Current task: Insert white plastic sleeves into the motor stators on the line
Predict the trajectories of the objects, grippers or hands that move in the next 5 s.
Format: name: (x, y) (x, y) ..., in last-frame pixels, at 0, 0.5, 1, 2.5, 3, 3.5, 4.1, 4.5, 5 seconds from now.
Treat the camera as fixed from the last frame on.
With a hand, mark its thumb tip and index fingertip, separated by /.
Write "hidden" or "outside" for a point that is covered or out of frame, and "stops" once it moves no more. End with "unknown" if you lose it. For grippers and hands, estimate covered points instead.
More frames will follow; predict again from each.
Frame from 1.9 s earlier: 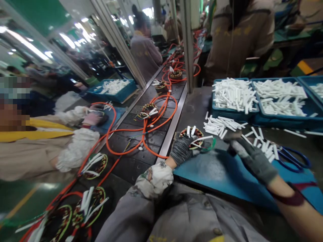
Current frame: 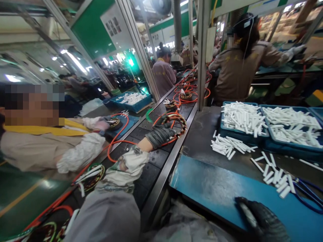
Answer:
copper-wound stator with orange cable: (171, 127) (197, 167) (197, 165) (202, 165) (201, 165) (202, 166) (204, 167) (203, 165) (205, 172)
left hand: (173, 135)/(171, 131) (182, 156)/(187, 159) (174, 144)/(174, 143) (209, 165)/(204, 161) (202, 164)/(203, 162) (206, 166)/(202, 165) (211, 173)/(207, 166) (216, 159)/(218, 149) (206, 173)/(212, 166)
right hand: (253, 214)/(236, 205) (250, 212)/(237, 203) (188, 180)/(186, 163) (208, 164)/(206, 166) (205, 165)/(206, 168) (207, 168)/(204, 168) (217, 167)/(215, 166) (222, 174)/(221, 173) (208, 178)/(205, 167)

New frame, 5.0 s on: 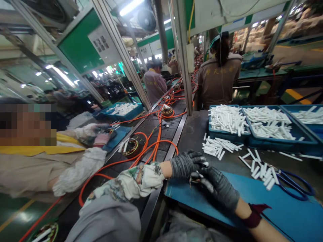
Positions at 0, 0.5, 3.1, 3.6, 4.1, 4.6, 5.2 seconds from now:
copper-wound stator with orange cable: (198, 175) (190, 165) (208, 167) (203, 168) (198, 169) (193, 170) (193, 168)
left hand: (199, 176)/(205, 169) (194, 159)/(197, 155) unknown
right hand: (201, 181)/(197, 170) (196, 160)/(191, 153) (212, 184)/(212, 181) unknown

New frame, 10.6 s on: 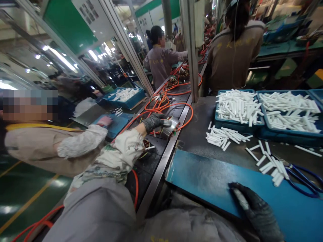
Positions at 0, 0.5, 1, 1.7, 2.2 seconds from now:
right hand: (239, 196)/(231, 186) (237, 193)/(231, 186) (221, 178)/(211, 166) (213, 171)/(211, 172) (210, 171)/(209, 172)

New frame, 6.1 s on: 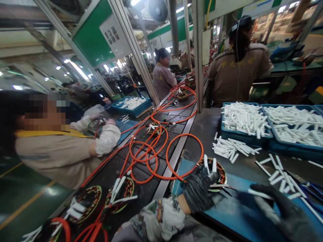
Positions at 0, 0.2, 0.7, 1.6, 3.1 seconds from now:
white plastic sleeve: hidden (230, 193) (237, 192) hidden hidden
left hand: (217, 194)/(217, 174) (212, 192)/(217, 184) (213, 191)/(218, 183) (211, 183)/(219, 179) (215, 184)/(219, 179)

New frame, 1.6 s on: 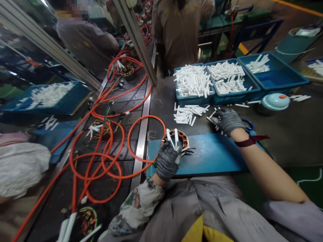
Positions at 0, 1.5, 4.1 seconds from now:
white plastic sleeve: hidden (214, 139) (191, 150)
left hand: (177, 153)/(182, 146) (181, 151)/(183, 146) (186, 152)/(185, 143)
right hand: (210, 117)/(211, 115) (215, 136)/(213, 131) unknown

